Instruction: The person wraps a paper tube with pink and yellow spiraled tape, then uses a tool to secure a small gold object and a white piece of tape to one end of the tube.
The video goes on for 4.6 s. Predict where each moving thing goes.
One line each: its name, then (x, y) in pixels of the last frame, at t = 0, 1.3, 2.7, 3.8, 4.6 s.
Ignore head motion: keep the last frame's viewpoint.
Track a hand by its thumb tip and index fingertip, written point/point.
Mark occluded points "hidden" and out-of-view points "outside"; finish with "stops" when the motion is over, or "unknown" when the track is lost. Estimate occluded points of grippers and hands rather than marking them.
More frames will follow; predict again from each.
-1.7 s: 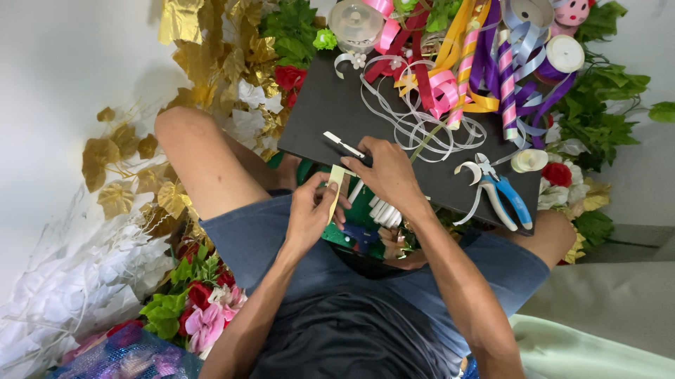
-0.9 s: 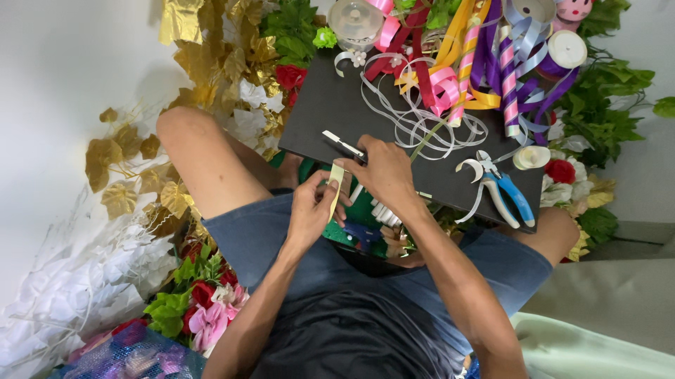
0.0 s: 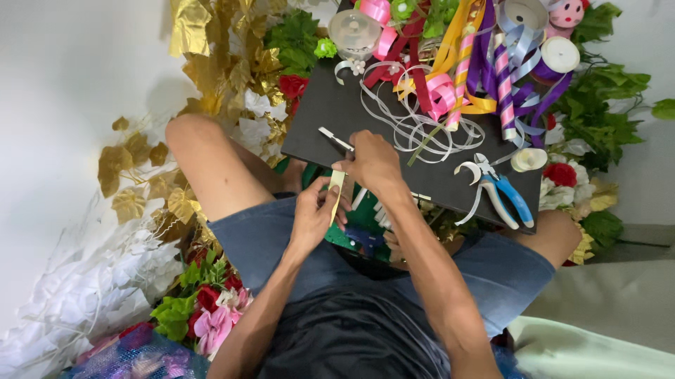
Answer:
right hand: (336, 166)/(350, 155) (372, 185)/(361, 174) (374, 184)/(356, 168) (327, 157)/(342, 159) (320, 166)/(345, 159)

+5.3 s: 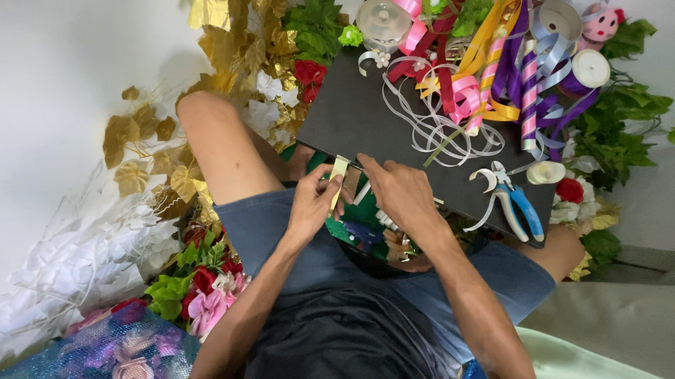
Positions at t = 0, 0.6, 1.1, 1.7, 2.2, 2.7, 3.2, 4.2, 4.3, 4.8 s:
roll of yellow tape: (336, 183) (337, 182) (333, 188) (452, 236) (448, 233) stops
black craft knife: hidden hidden hidden (478, 191) (466, 194) (466, 192) (464, 193) hidden hidden hidden
left hand: (339, 177)/(347, 171) (340, 177)/(348, 171) (335, 181)/(344, 175) (456, 234)/(460, 220) stops
right hand: (373, 171)/(361, 158) (376, 177)/(362, 159) (385, 181)/(375, 159) (468, 208)/(473, 203) (458, 202)/(465, 204) (455, 199)/(467, 202) (452, 199)/(470, 195) (485, 223)/(475, 210) stops

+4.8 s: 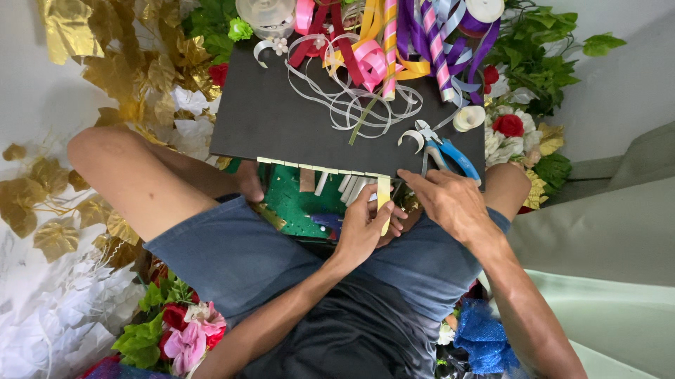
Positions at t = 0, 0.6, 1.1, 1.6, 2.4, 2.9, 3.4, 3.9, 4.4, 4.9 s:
roll of yellow tape: (383, 207) (382, 214) (245, 109) (238, 94) stops
black craft knife: hidden hidden (412, 162) (355, 152) (363, 139) stops
pink and yellow striped tube: (389, 46) (389, 46) (389, 46) (389, 46) (389, 46) (389, 46) (389, 46) (390, 28) (423, 33) (431, 54)
left hand: (390, 204)/(391, 186) (388, 216)/(390, 198) (260, 143)/(270, 95) (251, 122)/(262, 101) (253, 187)/(252, 216) (266, 191)/(274, 192) (268, 193)/(275, 193) (281, 193)/(287, 192) (278, 170)/(289, 170) (364, 7)/outside
right hand: (417, 187)/(403, 178) (422, 186)/(405, 178) (412, 173)/(404, 168) (379, 157)/(356, 145) (416, 84)/(414, 97) (479, 46)/(475, 42) (394, 43)/(388, 63) (389, 40)/(385, 49) (416, 67)/(416, 70) (436, 91)/(418, 79)

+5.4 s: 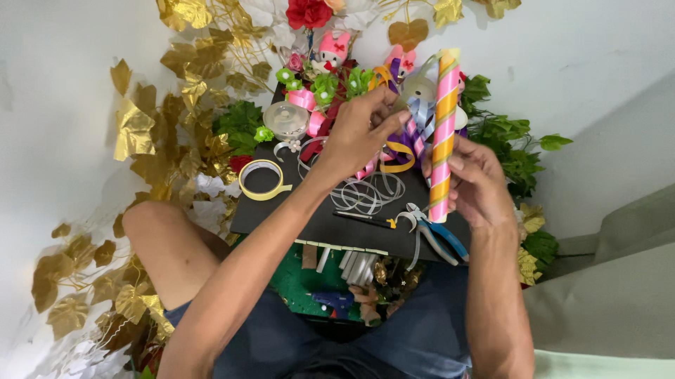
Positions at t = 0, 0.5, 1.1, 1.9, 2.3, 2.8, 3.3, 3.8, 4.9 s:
pink and yellow striped tube: (443, 136) (476, 105) (463, 157) (369, 315) (343, 317) (350, 318) (353, 319) (355, 320) (342, 306)
yellow satin ribbon: (384, 105) (378, 122) (384, 124) (362, 134) stops
left hand: (408, 117)/(404, 112) (403, 73)/(409, 84) (395, 78)/(398, 71) (337, 277)/(344, 279) (325, 289)/(329, 296) (327, 286)/(333, 291) (331, 286)/(334, 292) (332, 284)/(338, 290) (322, 274)/(325, 282)
right hand: (449, 159)/(430, 151) (477, 130)/(462, 123) (471, 187)/(449, 176) (388, 329)/(362, 332) (337, 315)/(329, 313) (349, 312)/(335, 314) (355, 309)/(338, 317) (356, 308)/(341, 318) (343, 333)/(342, 323)

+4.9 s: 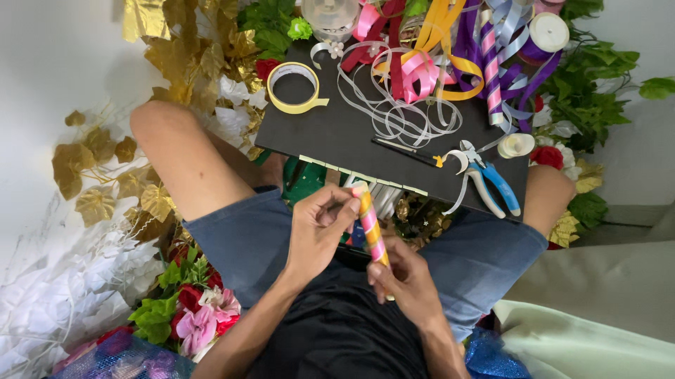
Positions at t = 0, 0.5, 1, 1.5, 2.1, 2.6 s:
pink and yellow striped tube: (374, 239) (393, 224) (400, 224) stops
left hand: (358, 202)/(360, 212) (365, 212)/(364, 221) (373, 217)/(371, 219) stops
right hand: (369, 265)/(369, 255) (394, 249)/(382, 247) (400, 247)/(391, 248) (402, 247)/(391, 249) (407, 250)/(390, 254) (409, 251)/(395, 261)

